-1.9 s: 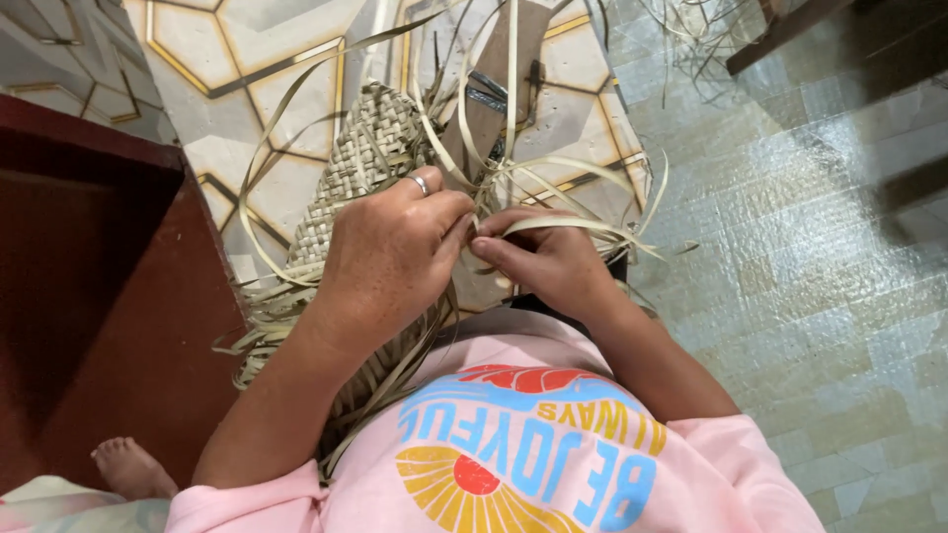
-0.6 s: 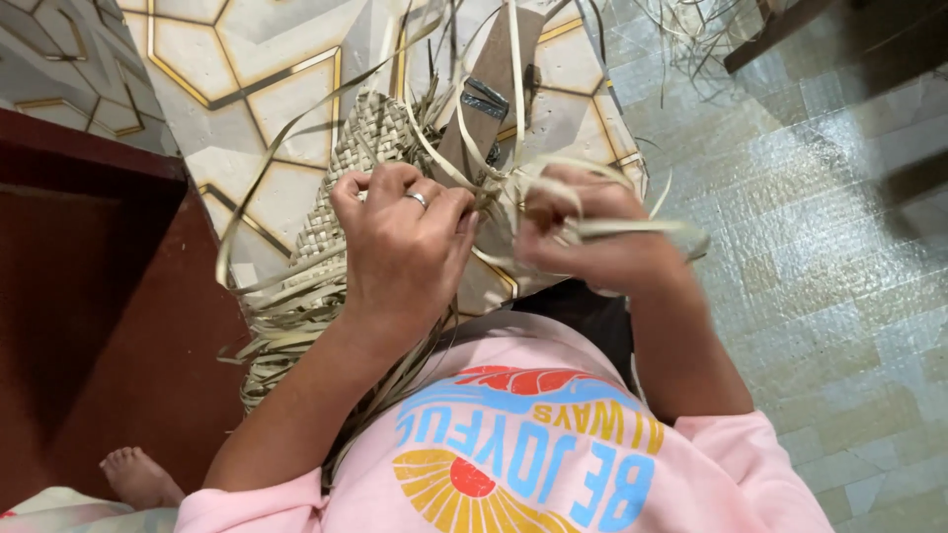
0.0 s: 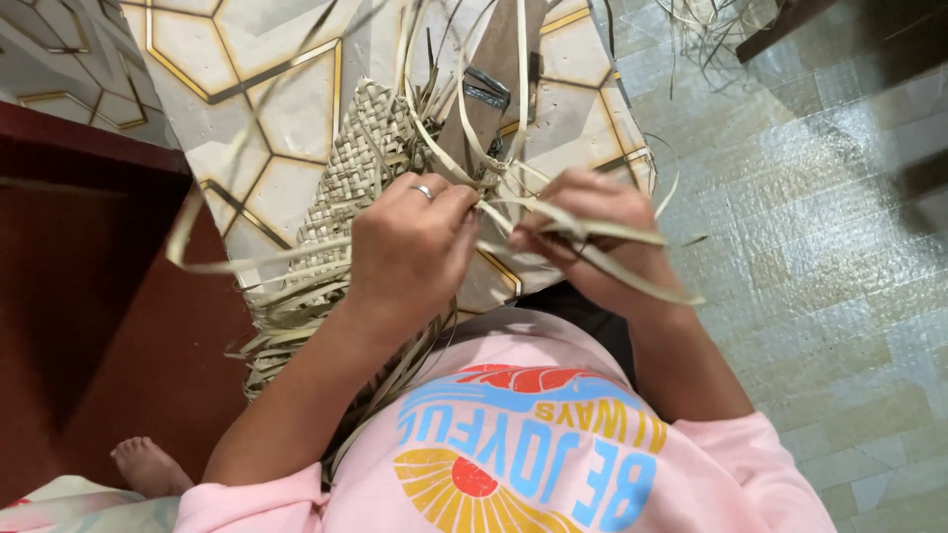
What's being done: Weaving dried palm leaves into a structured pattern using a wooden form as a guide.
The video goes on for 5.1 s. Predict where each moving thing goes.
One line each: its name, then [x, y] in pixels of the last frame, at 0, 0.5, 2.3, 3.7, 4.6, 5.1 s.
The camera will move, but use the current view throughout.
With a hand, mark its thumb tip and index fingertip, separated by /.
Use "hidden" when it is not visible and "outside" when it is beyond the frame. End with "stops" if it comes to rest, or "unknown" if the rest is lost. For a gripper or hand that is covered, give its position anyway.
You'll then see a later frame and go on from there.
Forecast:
woven palm leaf piece with loose strips: [353, 249] [366, 246] [360, 256] [359, 256] [366, 267] [344, 261]
left hand: [471, 208]/[472, 205] [491, 203]/[491, 203] [491, 209]/[479, 227] [490, 189]/[477, 175] [393, 186]/[328, 184] [477, 207]/[456, 208]
right hand: [509, 232]/[521, 230] [519, 234]/[517, 221] [587, 374]/[566, 314] [548, 213]/[551, 185] [484, 193]/[491, 190] [524, 125]/[561, 67]

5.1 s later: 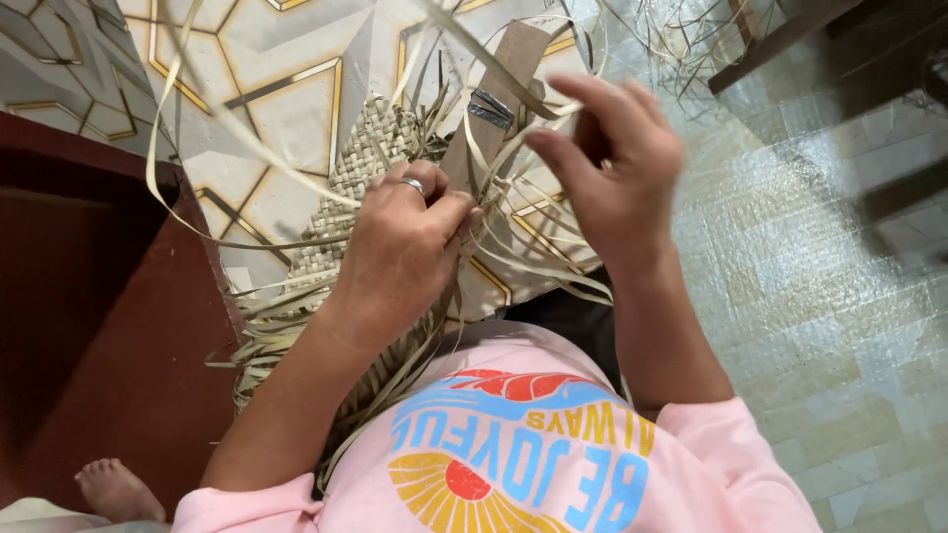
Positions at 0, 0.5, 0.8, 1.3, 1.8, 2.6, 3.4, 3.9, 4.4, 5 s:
left hand: [478, 208]/[458, 210] [417, 229]/[450, 212] [449, 213]/[452, 213] [446, 227]/[458, 232] [467, 211]/[461, 213] [420, 205]/[436, 212] [458, 215]/[462, 216] [451, 205]/[455, 207] [474, 212]/[456, 229] [468, 211]/[472, 202]
right hand: [524, 132]/[559, 80] [897, 45]/[883, 43] [496, 227]/[503, 233] [494, 206]/[494, 221] [493, 206]/[487, 196] [465, 203]/[474, 198] [461, 212]/[472, 201] [468, 262]/[475, 253] [479, 176]/[484, 179] [496, 204]/[504, 189]

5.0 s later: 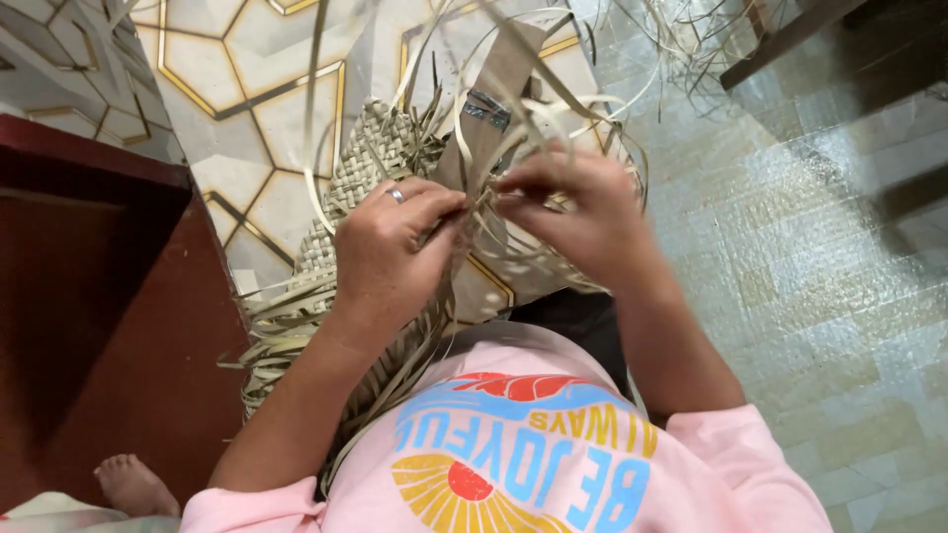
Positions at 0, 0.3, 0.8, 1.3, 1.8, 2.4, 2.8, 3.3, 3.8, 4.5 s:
woven palm leaf piece with loose strips: [347, 261] [339, 260] [350, 256] [358, 253] [352, 254] [364, 251] [367, 250] [363, 250] [370, 252] [359, 247]
left hand: [461, 213]/[464, 204] [454, 203]/[455, 196] [465, 196]/[459, 199] [471, 209]/[469, 224] [468, 200]/[476, 201] [482, 189]/[481, 198] [469, 190]/[475, 199] [472, 197]/[471, 214] [483, 193]/[477, 216] [478, 199]/[469, 189]
right hand: [487, 207]/[495, 192] [489, 229]/[511, 232] [510, 206]/[522, 203] [497, 204]/[505, 203] [488, 179]/[498, 167] [573, 222]/[604, 207] [497, 226]/[501, 213] [559, 187]/[567, 175] [539, 251]/[539, 220] [519, 130]/[513, 143]

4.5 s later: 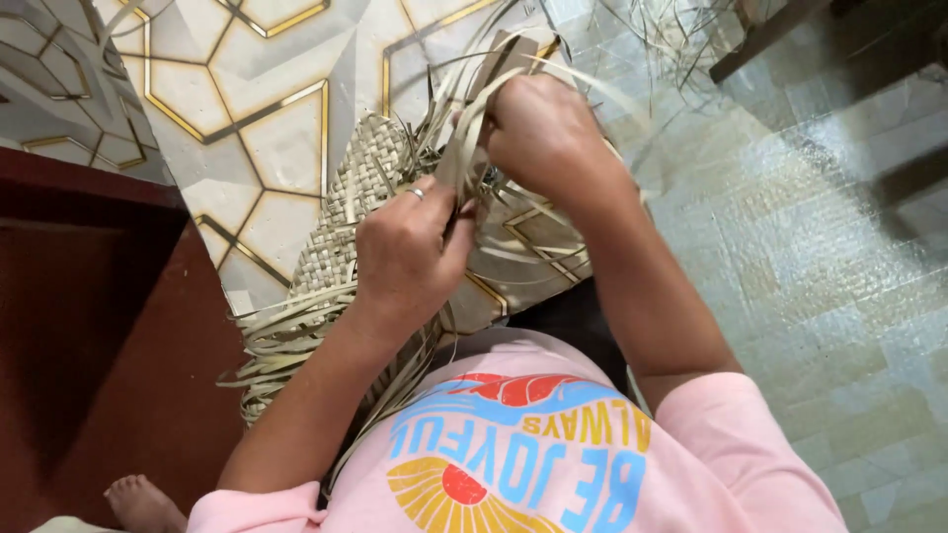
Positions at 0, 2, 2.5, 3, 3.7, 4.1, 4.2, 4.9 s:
woven palm leaf piece with loose strips: [350, 266] [342, 280] [356, 284] [360, 286] [374, 274] [357, 275] [349, 271] [332, 271]
left hand: [465, 214]/[455, 204] [452, 216]/[450, 230] outside/[48, 386] [428, 210]/[425, 208] [433, 214]/[446, 205] [458, 225]/[458, 216] [464, 223]/[452, 224] [458, 219]/[444, 226]
right hand: [504, 143]/[498, 156] [475, 211]/[468, 204] [463, 213]/[465, 203] [522, 180]/[519, 165] [499, 204]/[490, 196] [459, 189]/[468, 179] [472, 209]/[467, 190] [472, 210]/[478, 203]

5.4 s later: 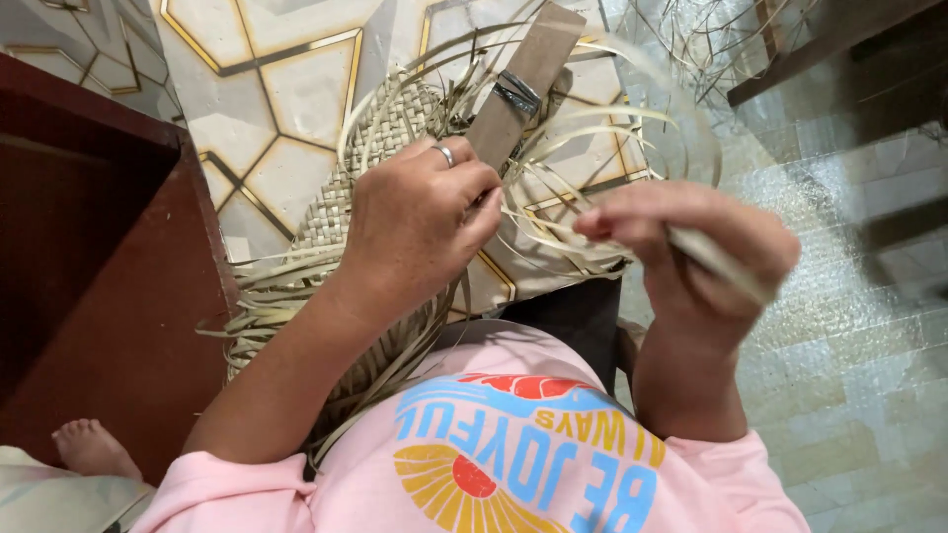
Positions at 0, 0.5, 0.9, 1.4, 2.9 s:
woven palm leaf piece with loose strips: [353, 240] [353, 252] [362, 261] [363, 247] [371, 265]
left hand: [497, 187]/[488, 192] [495, 208]/[478, 190] [517, 201]/[510, 214] [509, 202]/[502, 180] [511, 222]/[516, 219]
right hand: [594, 216]/[587, 213] [499, 234]/[508, 230] [545, 212]/[553, 208] [588, 202]/[587, 193] [532, 274]/[531, 268]

